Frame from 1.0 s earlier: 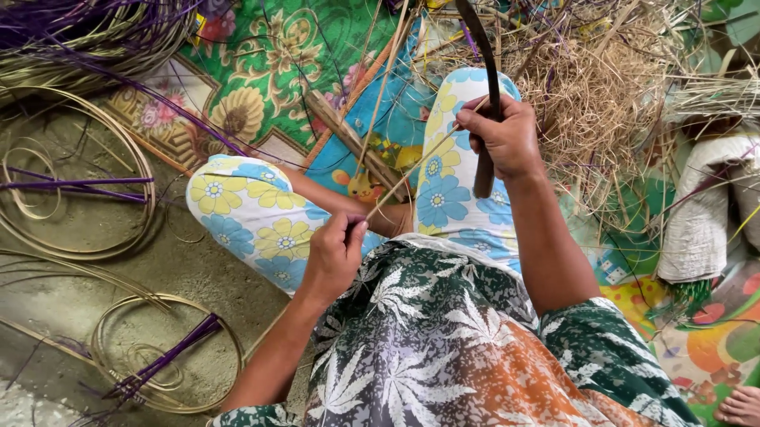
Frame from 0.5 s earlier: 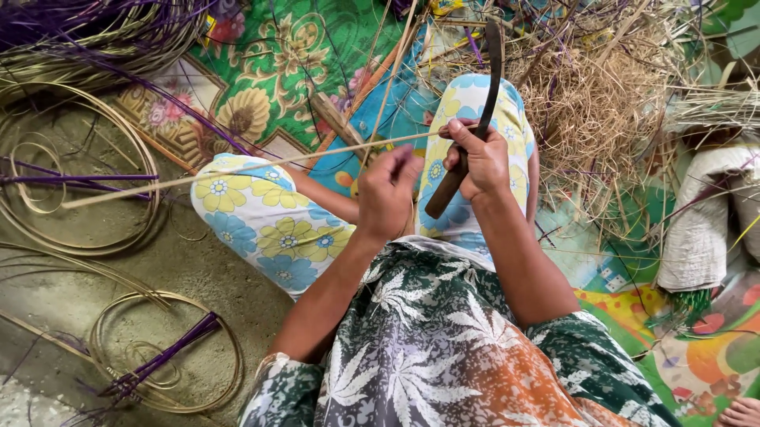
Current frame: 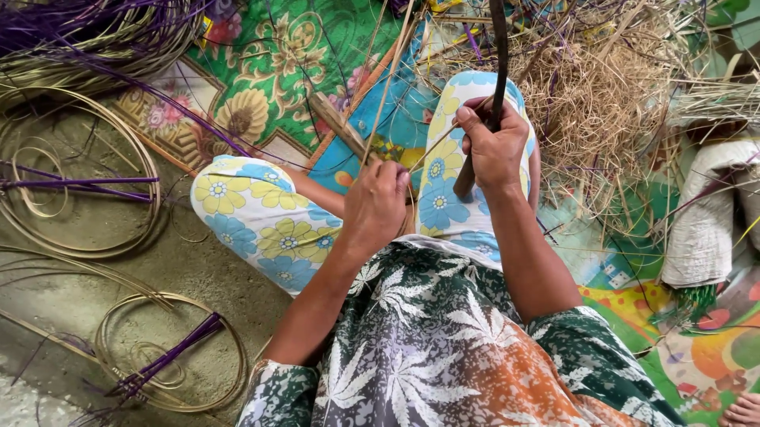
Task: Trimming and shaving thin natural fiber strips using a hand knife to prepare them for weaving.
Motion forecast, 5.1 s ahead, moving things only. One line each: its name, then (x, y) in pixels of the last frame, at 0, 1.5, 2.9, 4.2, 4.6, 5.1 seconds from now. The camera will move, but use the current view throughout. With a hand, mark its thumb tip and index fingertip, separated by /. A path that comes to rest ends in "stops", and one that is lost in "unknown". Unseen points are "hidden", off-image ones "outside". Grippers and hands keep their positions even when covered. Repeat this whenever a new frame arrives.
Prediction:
curved knife with wooden handle: (499, 95) (513, 131) (511, 127) (513, 137) (513, 134) (513, 130)
thin tan fiber strip: (427, 152) (491, 107) (463, 130) (486, 120) (477, 126) (457, 145)
left hand: (406, 174)/(400, 175) (466, 118)/(470, 115) (427, 167)/(427, 168) (472, 134)/(466, 137) (458, 145)/(454, 150) (425, 178)/(424, 184)
right hand: (462, 107)/(468, 105) (493, 126)/(503, 125) (496, 119)/(507, 122) (498, 134)/(507, 133) (498, 130)/(509, 130) (499, 126)/(510, 127)

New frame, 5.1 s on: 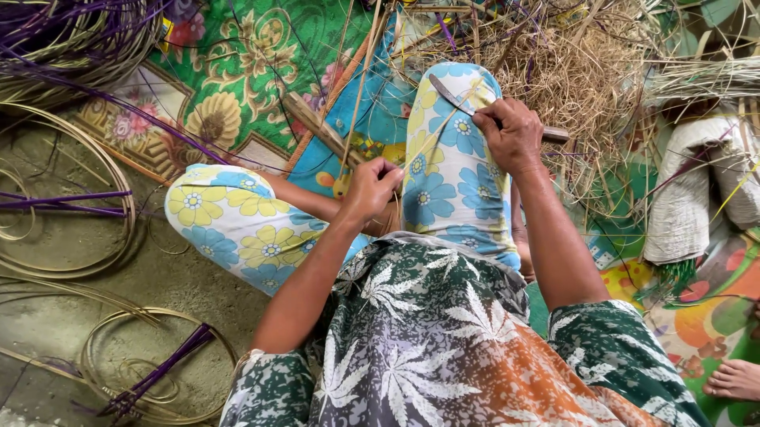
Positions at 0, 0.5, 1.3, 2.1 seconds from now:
curved knife with wooden handle: (487, 119) (494, 112) (540, 98) (483, 120)
thin tan fiber strip: (432, 138) (393, 147) hidden (429, 108)
left hand: (402, 174)/(402, 179) (360, 196)/(360, 198) (307, 44)/(307, 53) (403, 132)/(396, 117)
right hand: (473, 115)/(483, 116) (485, 105)/(491, 107) (541, 90)/(537, 105) (467, 114)/(473, 113)

